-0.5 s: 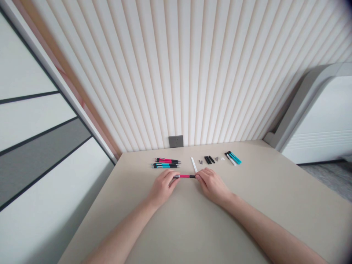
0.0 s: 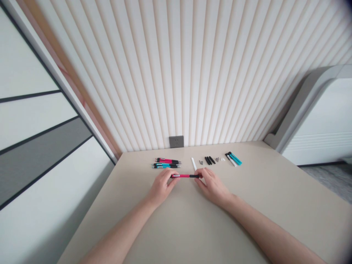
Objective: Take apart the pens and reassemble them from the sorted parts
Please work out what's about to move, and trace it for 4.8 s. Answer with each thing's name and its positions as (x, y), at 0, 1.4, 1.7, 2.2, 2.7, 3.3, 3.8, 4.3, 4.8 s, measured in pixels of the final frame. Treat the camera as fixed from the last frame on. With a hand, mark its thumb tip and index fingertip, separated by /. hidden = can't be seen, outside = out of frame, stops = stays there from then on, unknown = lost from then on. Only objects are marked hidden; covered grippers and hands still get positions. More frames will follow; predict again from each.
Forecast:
pink pen barrel: (180, 176) (180, 173) (177, 171) (176, 172) (178, 173) (187, 185) (185, 180) stops
black pen grip section: (194, 176) (198, 176) (200, 172) (201, 180) (205, 178) (205, 178) (206, 178) (205, 179) (213, 169)
thin white ink refill: hidden (189, 174) (188, 172) (188, 175) (190, 171) (188, 178) (188, 175) (188, 175) (203, 162)
left hand: (179, 178)/(179, 176) (176, 174)/(177, 174) (173, 173)/(175, 173) (172, 172)/(175, 173) (173, 174)/(176, 174) (184, 184)/(185, 184) (182, 180)/(183, 180) stops
right hand: (197, 180)/(195, 176) (198, 176)/(194, 177) (200, 173)/(196, 174) (197, 179)/(192, 180) (200, 176)/(196, 177) (198, 180)/(191, 179) (201, 175)/(197, 177) (199, 177)/(198, 182) (211, 167)/(212, 172)

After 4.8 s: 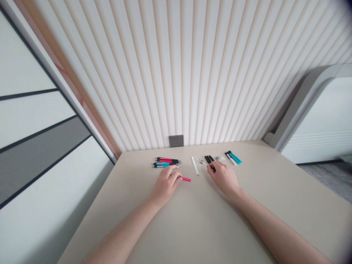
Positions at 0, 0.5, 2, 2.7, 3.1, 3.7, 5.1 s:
black pen grip section: (213, 169) (210, 173) hidden (210, 174) (213, 171) (208, 176) hidden
thin white ink refill: (202, 162) (200, 166) (202, 168) (196, 168) (200, 162) (198, 164) (195, 166)
right hand: (210, 167)/(211, 172) (206, 172)/(210, 178) (211, 172)/(212, 177) (208, 172)/(205, 174) (213, 167)/(211, 169) (206, 174)/(203, 175) (203, 171)/(200, 173)

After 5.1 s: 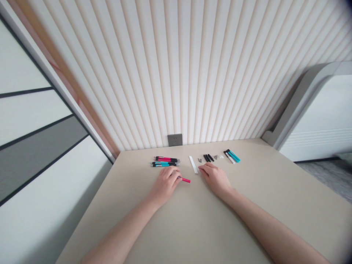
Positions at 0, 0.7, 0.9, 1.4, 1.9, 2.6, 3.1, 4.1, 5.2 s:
right hand: (202, 169)/(199, 171) (206, 165)/(205, 169) (205, 166)/(205, 170) (206, 166)/(204, 167) (207, 163)/(203, 161) (190, 183)/(186, 180) (189, 184)/(188, 186) (190, 183)/(190, 185) (229, 156)/(224, 153)

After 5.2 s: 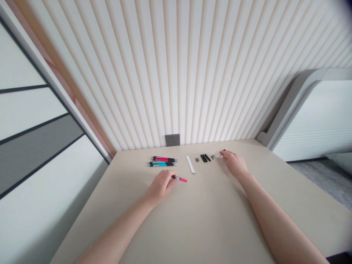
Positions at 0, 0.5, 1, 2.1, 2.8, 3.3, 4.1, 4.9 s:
pink pen barrel: (180, 178) (180, 178) (180, 179) (180, 179) (180, 182) (211, 148) (233, 155) (233, 157)
left hand: (176, 181)/(177, 178) (176, 180)/(176, 178) (176, 180)/(177, 178) (176, 180)/(177, 178) (177, 182)/(178, 177) (175, 180)/(179, 177) (180, 184)/(180, 188) (180, 184)/(180, 188)
right hand: (225, 157)/(220, 153) (223, 156)/(219, 154) (223, 156)/(219, 156) (223, 158)/(217, 157) (183, 190)/(181, 188) (215, 155)/(212, 154) (236, 156)/(235, 157) (235, 157)/(235, 158)

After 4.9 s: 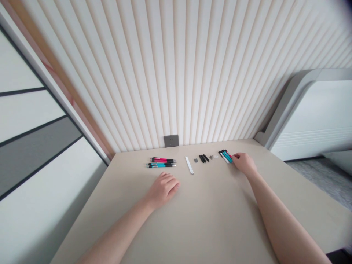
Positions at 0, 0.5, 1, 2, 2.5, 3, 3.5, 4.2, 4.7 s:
black pen grip section: hidden hidden (182, 181) (185, 180) (182, 182) (186, 182) (203, 159) (206, 156) (206, 158)
right hand: (233, 156)/(233, 158) (191, 177)/(183, 171) (186, 181)/(184, 180) (186, 182)/(184, 180) (186, 183)/(183, 185) (187, 184)/(185, 183) (204, 161)/(201, 157) (209, 159)/(206, 157) (209, 161)/(207, 161)

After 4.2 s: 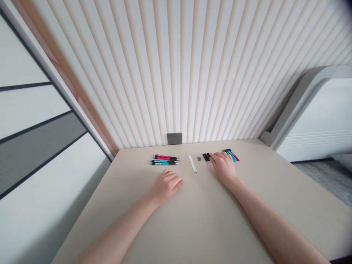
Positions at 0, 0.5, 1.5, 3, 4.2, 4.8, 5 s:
left hand: (183, 182)/(181, 185) (183, 182)/(181, 184) (183, 183)/(181, 184) (183, 182)/(182, 185) (183, 183)/(183, 184) (184, 185)/(178, 189) (184, 188)/(178, 191)
right hand: (212, 158)/(209, 156) (212, 160)/(210, 160) (214, 156)/(214, 158) (215, 160)/(212, 160) (215, 160)/(211, 160) (184, 187)/(181, 184) (184, 189)/(183, 188)

